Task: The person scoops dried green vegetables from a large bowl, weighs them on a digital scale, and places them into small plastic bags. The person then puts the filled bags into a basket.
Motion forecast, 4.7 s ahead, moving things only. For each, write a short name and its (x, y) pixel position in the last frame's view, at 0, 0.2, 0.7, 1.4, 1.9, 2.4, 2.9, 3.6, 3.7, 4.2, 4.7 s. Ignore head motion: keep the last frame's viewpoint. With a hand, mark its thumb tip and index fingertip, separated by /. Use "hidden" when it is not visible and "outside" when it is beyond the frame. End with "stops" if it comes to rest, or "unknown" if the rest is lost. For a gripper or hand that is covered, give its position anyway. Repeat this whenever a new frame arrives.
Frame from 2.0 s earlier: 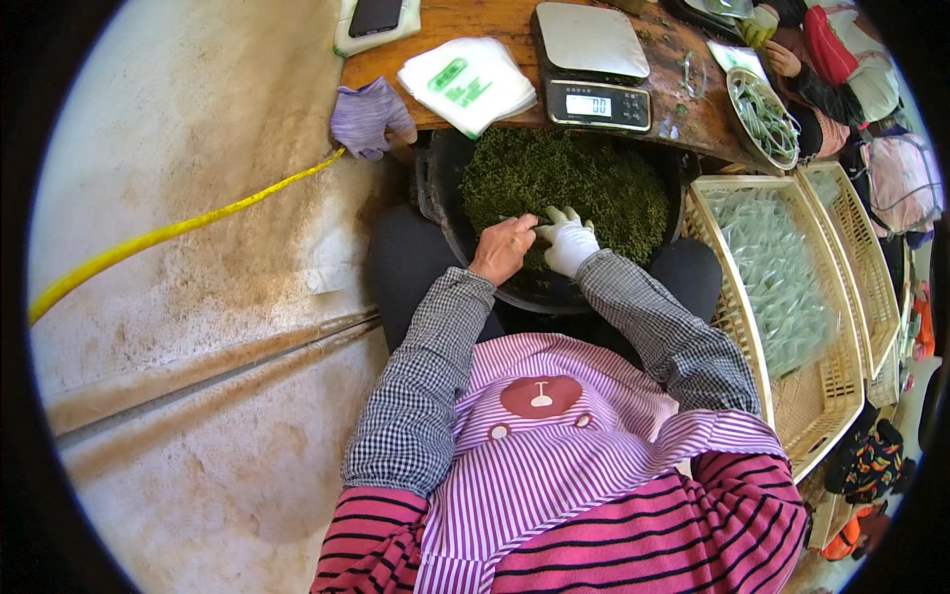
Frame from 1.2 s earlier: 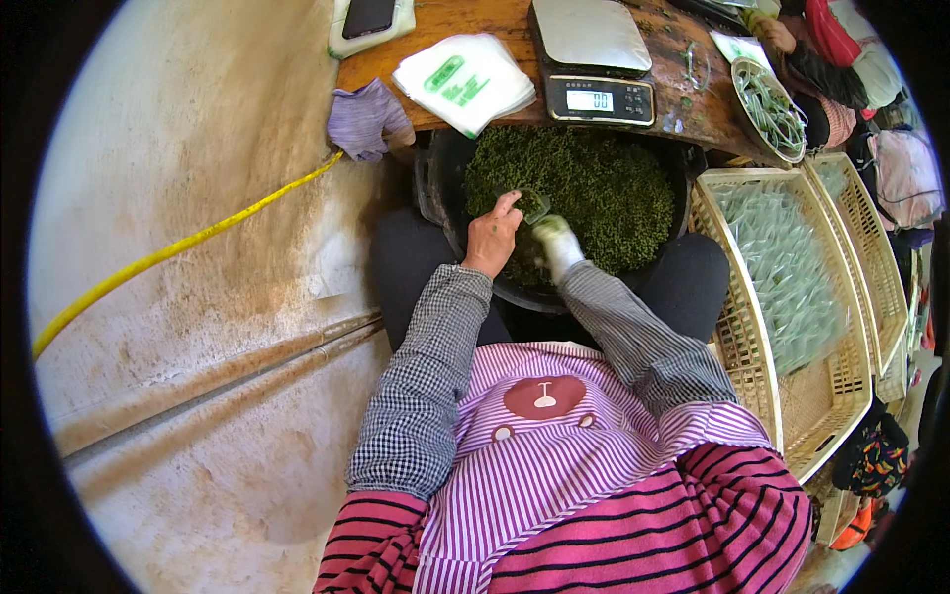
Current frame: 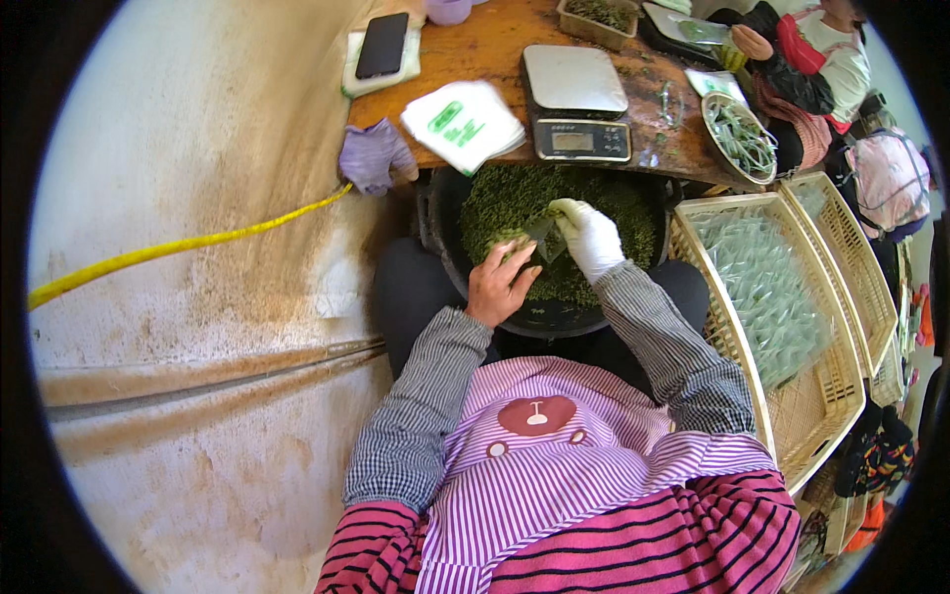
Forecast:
small clear plastic bag: (540, 239) (592, 152) (586, 103) (586, 103) (586, 103) (612, 108) (586, 100) (576, 86) stops
left hand: (533, 267)/(531, 245) (532, 294)/(526, 283) (551, 276)/(548, 262) (558, 156)/(563, 159) (560, 72)/(547, 63) (612, 129)/(607, 120) (586, 137)/(577, 141) (564, 176)/(564, 184) (564, 211)/(565, 217) (549, 257)/(548, 258) (571, 197)/(571, 195)
right hand: (562, 218)/(556, 202) (630, 138)/(631, 114) (638, 132)/(643, 122) (615, 159)/(622, 146) (574, 269)/(583, 233) (632, 159)/(649, 130) (602, 124)/(610, 116) (612, 192)/(613, 175) (603, 247)/(606, 234) (590, 244)/(592, 238) (619, 187)/(615, 175)

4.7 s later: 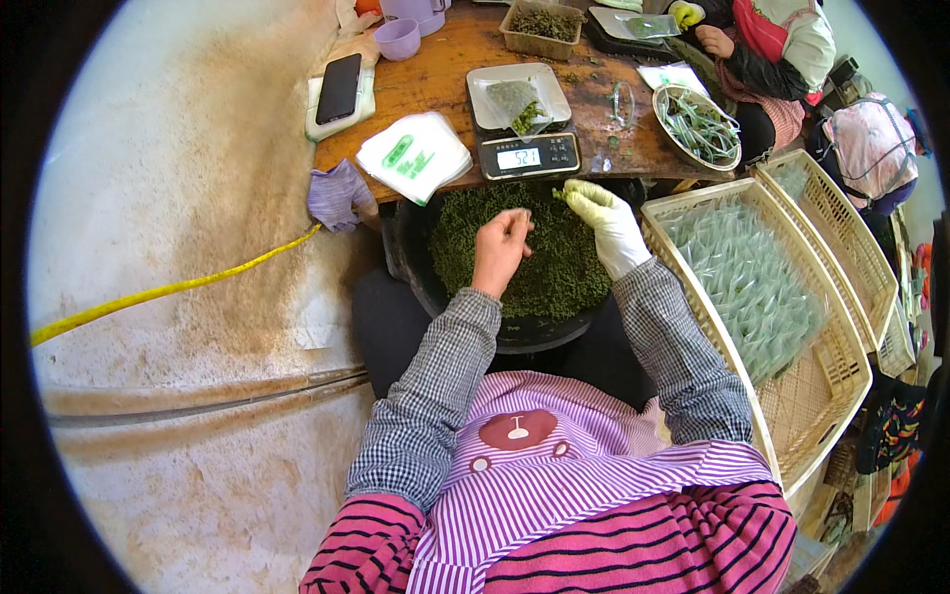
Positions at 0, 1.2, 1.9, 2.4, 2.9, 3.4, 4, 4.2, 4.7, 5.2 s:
small clear plastic bag: (515, 104) (515, 104) (515, 104) (515, 104) (520, 99) (557, 238) (619, 281) (671, 276) (809, 336) (792, 337)
left hand: (527, 214)/(529, 211) (516, 219)/(525, 230) (510, 282)/(507, 264) (500, 289)/(493, 274) (499, 198)/(492, 170) (547, 237)/(549, 233) (637, 266)/(635, 272) (668, 251)/(670, 257) (750, 284)/(753, 261) (547, 206)/(544, 196)
right hand: (572, 197)/(569, 186) (560, 184)/(555, 160) (590, 104)/(588, 86) (538, 79)/(539, 75) (546, 116)/(537, 98) (593, 251)/(579, 234) (606, 295)/(608, 285) (665, 314)/(687, 277) (825, 333)/(827, 320) (805, 328)/(812, 322)

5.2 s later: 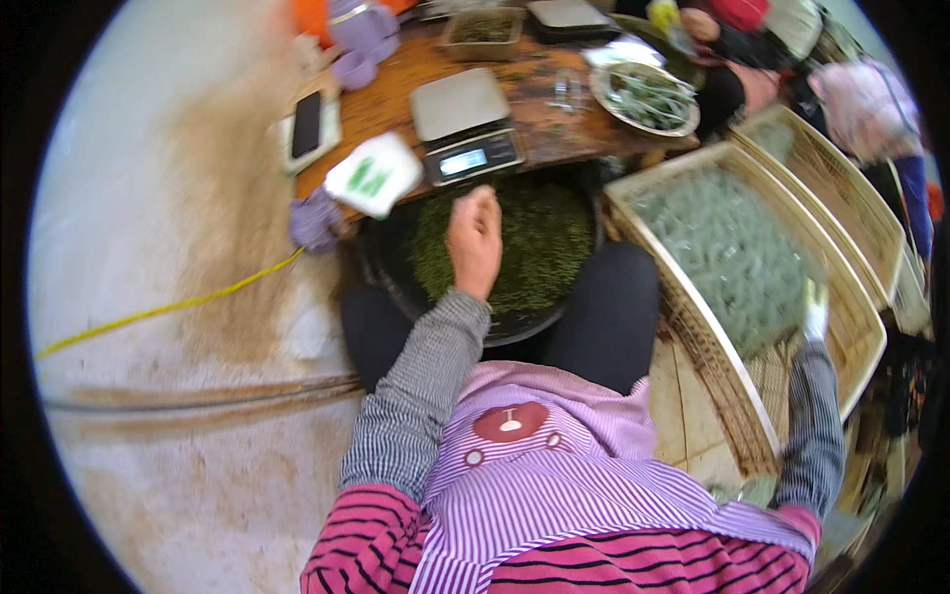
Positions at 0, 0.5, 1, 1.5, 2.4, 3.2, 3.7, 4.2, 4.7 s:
small clear plastic bag: hidden (369, 171) (480, 283) (419, 291) (461, 280) (473, 288) (486, 289) (475, 276) (472, 276)
left hand: (493, 201)/(491, 192) (388, 176)/(386, 181) (477, 293)/(465, 280) (391, 282)/(391, 290) (456, 296)/(456, 298) (468, 297)/(466, 292) (469, 301)/(471, 297) (470, 305)/(473, 299) (459, 293)/(462, 287)
right hand: (807, 285)/(814, 278) (579, 224)/(575, 204) (477, 280)/(487, 285) (452, 303)/(469, 274) (454, 262)/(462, 243) (475, 269)/(473, 263) (479, 275)/(484, 266) (492, 292)/(494, 286) (492, 274)/(491, 262)

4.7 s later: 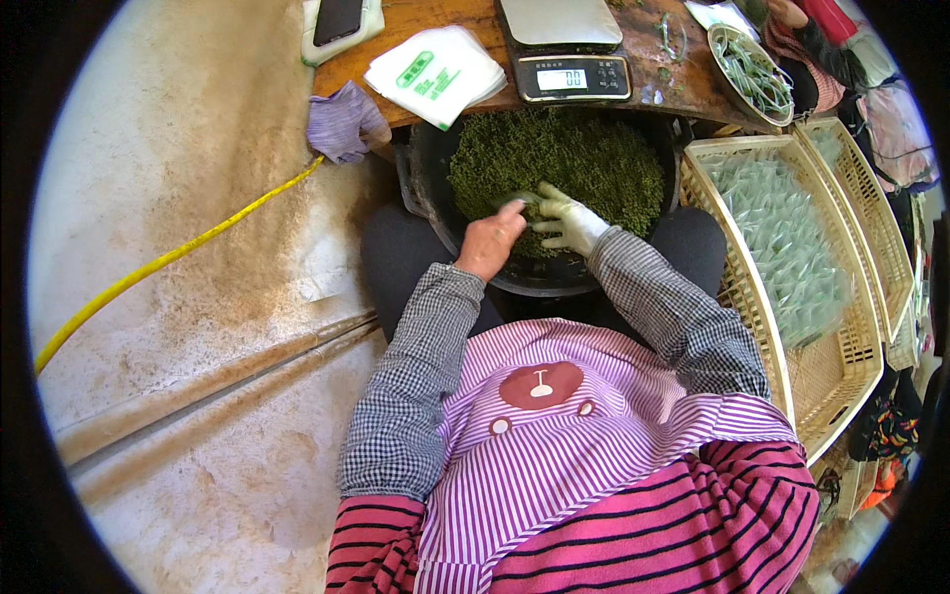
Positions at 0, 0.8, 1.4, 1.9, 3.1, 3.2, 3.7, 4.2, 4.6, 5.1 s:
small clear plastic bag: (522, 206) (536, 200) (543, 209) (568, 129) (571, 25) stops
left hand: (506, 224)/(512, 219) (520, 217)/(523, 213) (520, 225)/(525, 219) (541, 234)/(539, 217) (569, 152)/(566, 144) (577, 109)/(576, 109) (561, 43)/(583, 52) (566, 83)/(582, 90) (586, 166)/(586, 169) (550, 174)/(552, 178)
right hand: (545, 208)/(541, 193) (554, 203)/(551, 168) (554, 194)/(560, 164) (619, 126)/(602, 92) (622, 144)/(611, 107) (621, 112)/(615, 74) (583, 63)/(594, 54) (613, 133)/(618, 120) (607, 163)/(613, 147) (574, 108)/(582, 96)

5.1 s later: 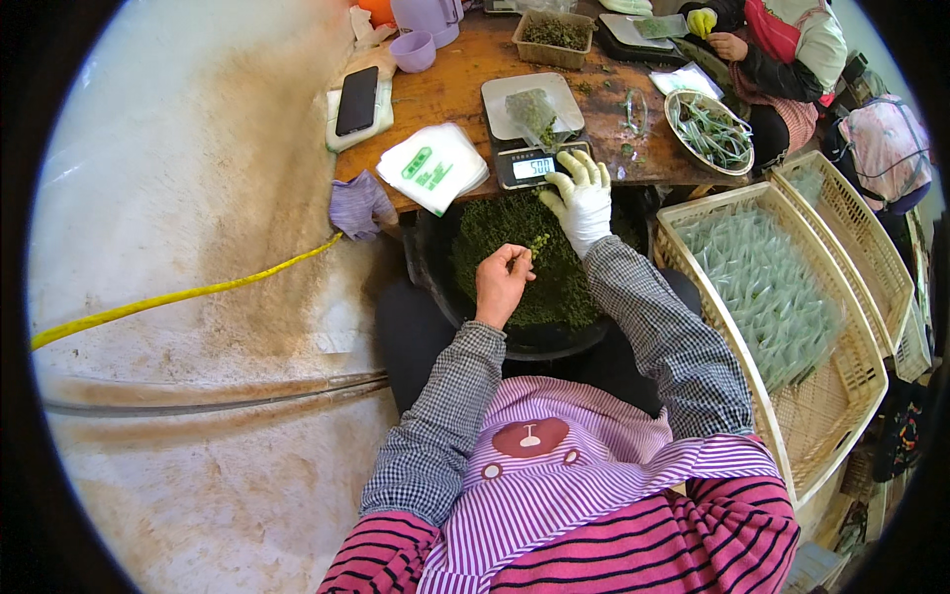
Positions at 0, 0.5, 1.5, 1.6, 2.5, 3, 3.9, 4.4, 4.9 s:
left hand: (528, 252)/(530, 255) (525, 256)/(528, 262) (525, 254)/(524, 244) (525, 255)/(524, 245) (566, 301)/(568, 294) (515, 145)/(547, 157) (540, 133)/(542, 138) (534, 171)/(560, 185) (533, 237)/(544, 230)
right hand: (547, 192)/(552, 181) (566, 160)/(573, 156) (551, 139)/(558, 127) (548, 137)/(555, 123) (578, 259)/(575, 243) (547, 149)/(558, 131) (555, 152)/(557, 140) (567, 212)/(568, 199) (576, 229)/(576, 196)

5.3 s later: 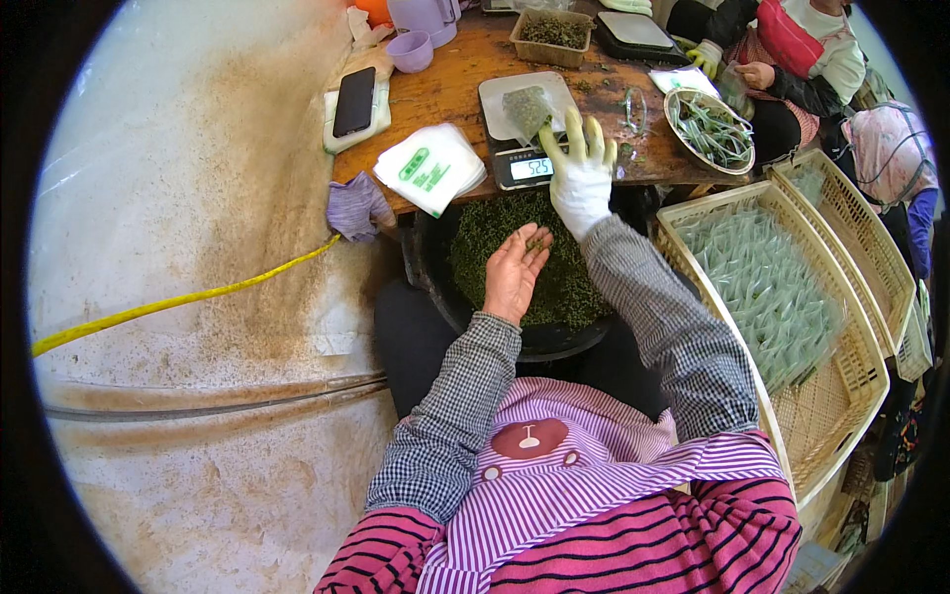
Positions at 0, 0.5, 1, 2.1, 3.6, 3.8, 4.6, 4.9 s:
small clear plastic bag: (528, 113) (528, 113) (528, 113) (528, 113) (678, 304) (738, 276) (804, 306) hidden
left hand: (519, 232)/(535, 227) (520, 232)/(529, 217) (533, 246)/(533, 237) (511, 278)/(507, 257) (695, 269)/(700, 276) (746, 257)/(751, 260) (725, 284)/(729, 273) (490, 189)/(481, 184)
right hand: (567, 164)/(549, 132) (546, 247)/(550, 218) (562, 230)/(567, 225) (569, 145)/(579, 111) (681, 320)/(680, 303) (737, 319)/(761, 283) (810, 328)/(812, 322) (848, 322)/(853, 324)

